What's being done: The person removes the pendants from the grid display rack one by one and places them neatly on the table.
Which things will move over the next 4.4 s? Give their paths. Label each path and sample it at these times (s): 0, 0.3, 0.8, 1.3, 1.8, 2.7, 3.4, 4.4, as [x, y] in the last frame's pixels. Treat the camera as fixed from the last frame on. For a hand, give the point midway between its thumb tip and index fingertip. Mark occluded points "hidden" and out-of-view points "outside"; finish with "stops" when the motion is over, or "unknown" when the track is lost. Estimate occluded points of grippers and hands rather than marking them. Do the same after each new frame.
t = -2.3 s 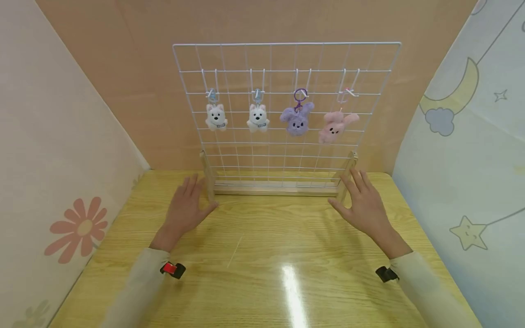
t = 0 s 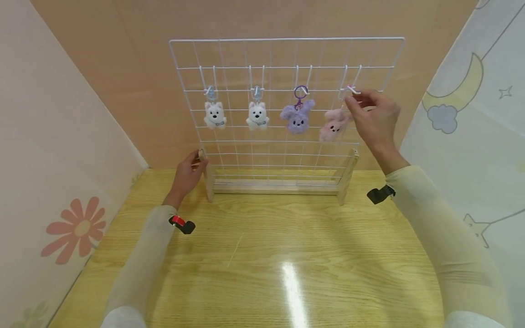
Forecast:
pink plush bunny pendant: [333, 127] [333, 127] [334, 126] [338, 126] [343, 130] [350, 146] [347, 173] [342, 208]
right hand: [356, 92] [356, 90] [356, 88] [359, 87] [363, 88] [374, 107] [367, 145] [360, 188]

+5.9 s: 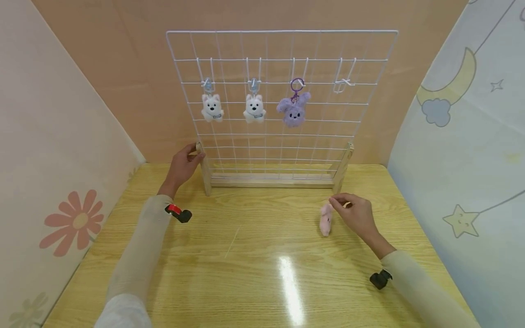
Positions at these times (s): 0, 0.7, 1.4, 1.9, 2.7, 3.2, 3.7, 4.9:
right hand: [336, 201] [324, 200] [321, 201] [324, 186] [323, 127] [317, 97] [312, 86] [307, 80]

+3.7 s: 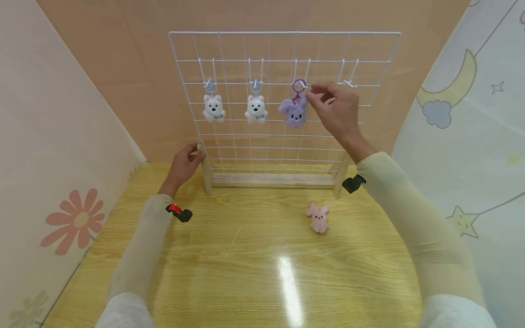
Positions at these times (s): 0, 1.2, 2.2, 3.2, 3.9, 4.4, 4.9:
purple plush bunny pendant: [295, 111] [294, 111] [296, 114] [300, 128] [293, 163] [288, 182] [289, 201]
right hand: [314, 87] [309, 81] [311, 83] [315, 98] [307, 141] [300, 165] [301, 186]

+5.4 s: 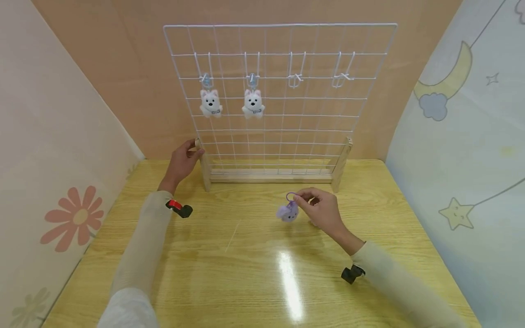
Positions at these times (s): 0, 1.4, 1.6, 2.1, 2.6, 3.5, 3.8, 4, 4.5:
right hand: [299, 199] [294, 198] [292, 198] [291, 197] [290, 200] [291, 164] [289, 146] [285, 133] [272, 105]

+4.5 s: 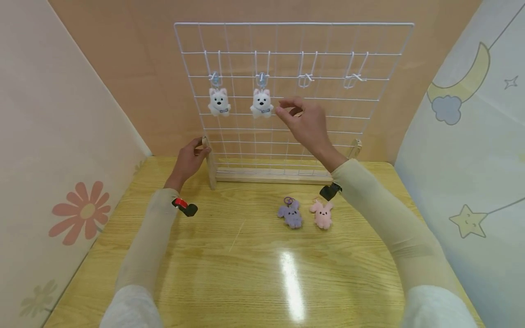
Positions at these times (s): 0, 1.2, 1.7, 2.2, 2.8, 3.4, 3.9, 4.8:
white plush dog pendant: [262, 103] [260, 103] [257, 104] [260, 104] [263, 108] [263, 116] [265, 137] [264, 175]
right hand: [281, 105] [265, 83] [264, 82] [265, 82] [268, 86] [268, 99] [270, 123] [267, 167]

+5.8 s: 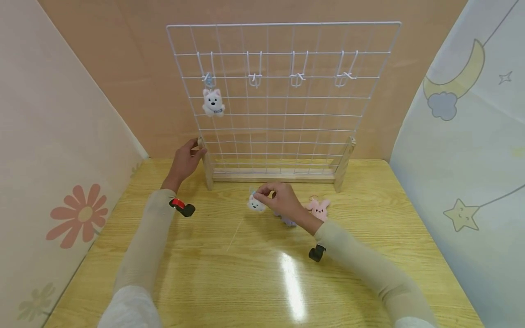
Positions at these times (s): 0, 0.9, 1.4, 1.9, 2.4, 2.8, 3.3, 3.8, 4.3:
right hand: [258, 198] [256, 207] [258, 201] [256, 202] [256, 203] [257, 195] [252, 170] [241, 136] [231, 100]

